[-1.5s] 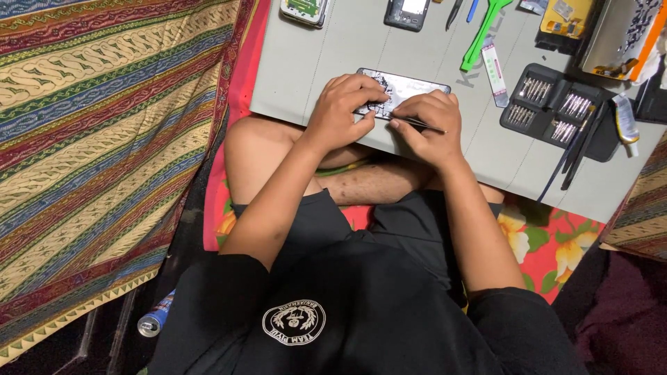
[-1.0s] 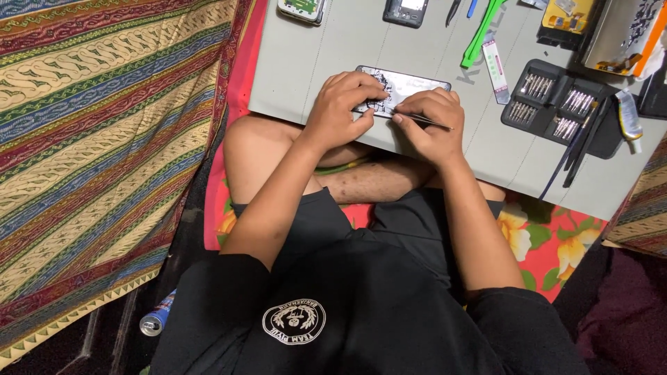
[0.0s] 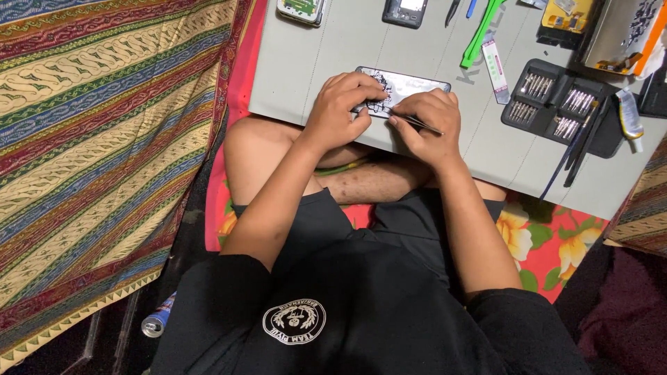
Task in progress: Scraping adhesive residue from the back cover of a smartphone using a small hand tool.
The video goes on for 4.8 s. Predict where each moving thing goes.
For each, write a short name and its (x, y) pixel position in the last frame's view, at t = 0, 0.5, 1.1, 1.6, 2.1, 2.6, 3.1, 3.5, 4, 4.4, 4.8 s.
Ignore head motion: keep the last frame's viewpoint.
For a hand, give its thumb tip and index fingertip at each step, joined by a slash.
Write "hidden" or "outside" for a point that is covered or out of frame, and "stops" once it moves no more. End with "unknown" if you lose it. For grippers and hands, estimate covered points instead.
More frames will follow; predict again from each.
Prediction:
silver smartphone back cover with black residue: (401, 96) (401, 96) (398, 95) (399, 92) (401, 90) (404, 94) (402, 92) (401, 91) (400, 83) stops
metal tweezers: (414, 122) (410, 119) (432, 114) (462, 115) (456, 109) (417, 132) (411, 133) (427, 130) (498, 121) (487, 75) (489, 64)
crumpled white tissue: hidden hidden outside outside outside outside outside outside outside outside (662, 31)
left hand: (366, 112)/(384, 100) (366, 111)/(384, 98) (379, 112)/(385, 95) (385, 103)/(389, 96) (390, 102)/(384, 92) (395, 120)/(393, 77) (392, 119)/(391, 75) (394, 117)/(390, 75) (385, 104)/(401, 79) (382, 103)/(394, 96) (390, 108)/(393, 73)
right hand: (387, 115)/(394, 111) (388, 107)/(392, 108) (404, 103)/(411, 102) (444, 89)/(444, 91) (434, 86)/(442, 89) (404, 106)/(403, 120) (399, 108)/(400, 124) (422, 101)/(416, 113) (485, 98)/(492, 95) (505, 59)/(503, 42) outside

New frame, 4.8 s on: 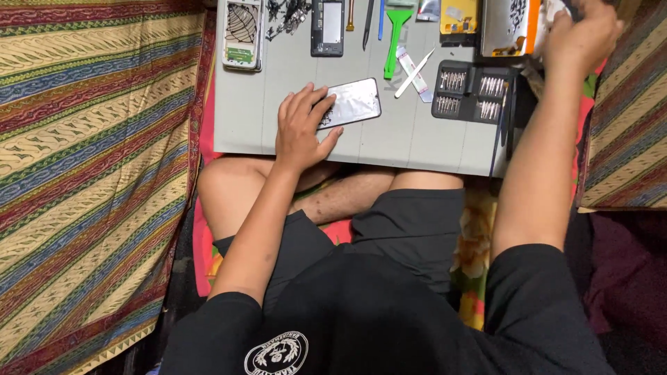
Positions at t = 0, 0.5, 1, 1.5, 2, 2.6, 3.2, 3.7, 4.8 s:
crumpled white tissue: (555, 15) (540, 20) (333, 102) (329, 105) (325, 102) (321, 98) (353, 108) (359, 110) hidden
left hand: (339, 127)/(333, 97) (336, 125)/(327, 92) (338, 124)/(324, 91) (337, 127)/(321, 89) (338, 129)/(321, 89) (336, 128)/(321, 88) (335, 128)/(320, 90) (336, 129)/(321, 91) (338, 131)/(318, 87)
right hand: (566, 17)/(577, 4) (546, 24)/(556, 16) (340, 109)/(342, 109) (344, 115)/(342, 111) (339, 93)/(343, 98) (335, 103)/(336, 103) (365, 103)/(367, 101) (374, 107)/(372, 105) (348, 100)/(344, 95)

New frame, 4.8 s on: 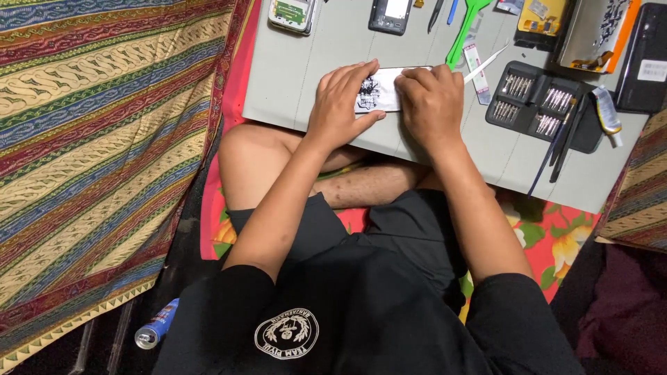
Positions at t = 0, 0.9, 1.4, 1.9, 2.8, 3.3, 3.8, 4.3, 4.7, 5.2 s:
green plastic scraper: (465, 31) (469, 14) (476, 24) (443, 106) (410, 98) (411, 101) (432, 99) (443, 96) (413, 101) (429, 94)
left hand: (382, 116)/(375, 64) (380, 110)/(376, 79) (381, 108)/(378, 77) (379, 114)/(379, 79) stops
right hand: (403, 84)/(399, 78) (455, 25)/(469, 23) (476, 36)/(480, 14) (443, 110)/(440, 101) (412, 98)/(417, 97) (414, 104)/(414, 98) (437, 102)/(436, 93) (451, 101)/(447, 90) (414, 106)/(415, 94) (434, 103)/(432, 93)

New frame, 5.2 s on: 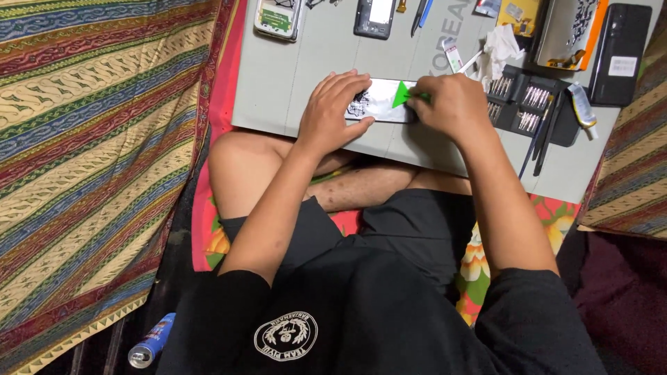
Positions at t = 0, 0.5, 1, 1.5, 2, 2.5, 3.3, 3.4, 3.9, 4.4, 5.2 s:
metal tweezers: (465, 68) (465, 68) (465, 68) (465, 68) (465, 68) (465, 68) (473, 58) (473, 61) (480, 44) (481, 59) (481, 59)
green plastic scraper: (416, 96) (431, 95) (389, 92) (427, 101) (395, 97) (397, 101) (441, 63) stops
flat metal pry tool with white label: (454, 61) (454, 61) (454, 61) (454, 61) (454, 61) (454, 61) (454, 61) (454, 61) (454, 61) (463, 60) (406, 94)
left hand: (373, 120)/(371, 83) (372, 119)/(370, 82) (369, 118)/(369, 83) (370, 117)/(370, 82) (369, 118)/(369, 84) (368, 117)/(370, 82) (374, 121)/(369, 88) (375, 121)/(371, 86) (376, 124)/(372, 92) (375, 124)/(371, 89) (384, 132)/(375, 91)
right hand: (421, 104)/(419, 95) (434, 103)/(434, 96) (391, 97)/(392, 85) (430, 107)/(433, 98) (394, 104)/(396, 91) (396, 107)/(399, 95) (470, 59)/(477, 46) (468, 63)/(479, 55) (480, 54)/(482, 45) (465, 72)/(469, 73) (409, 105)/(408, 98)

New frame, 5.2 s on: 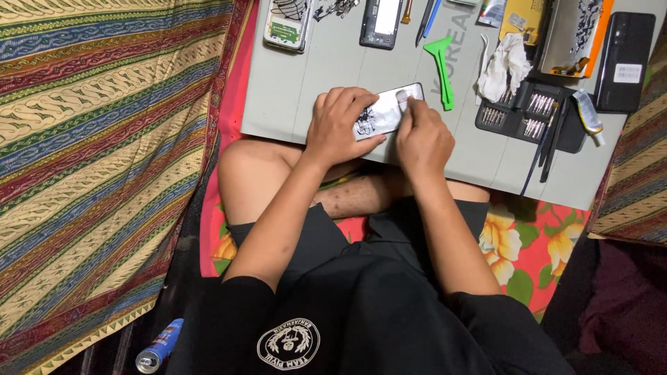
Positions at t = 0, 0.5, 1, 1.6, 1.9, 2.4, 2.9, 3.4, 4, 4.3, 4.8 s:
flat metal pry tool with white label: (404, 104) (408, 98) (402, 97) (403, 95) (401, 95) (385, 108) (444, 95) (429, 93) (430, 93) (428, 99) (417, 103)
right hand: (411, 111)/(410, 104) (408, 103)/(416, 96) (400, 105)/(405, 95) (404, 101)/(408, 93) (404, 102)/(407, 94) (387, 112)/(391, 102) (427, 93)/(433, 93) (420, 91)/(418, 101) (417, 95)/(420, 85) (415, 93)/(423, 91) (404, 95)/(414, 93)

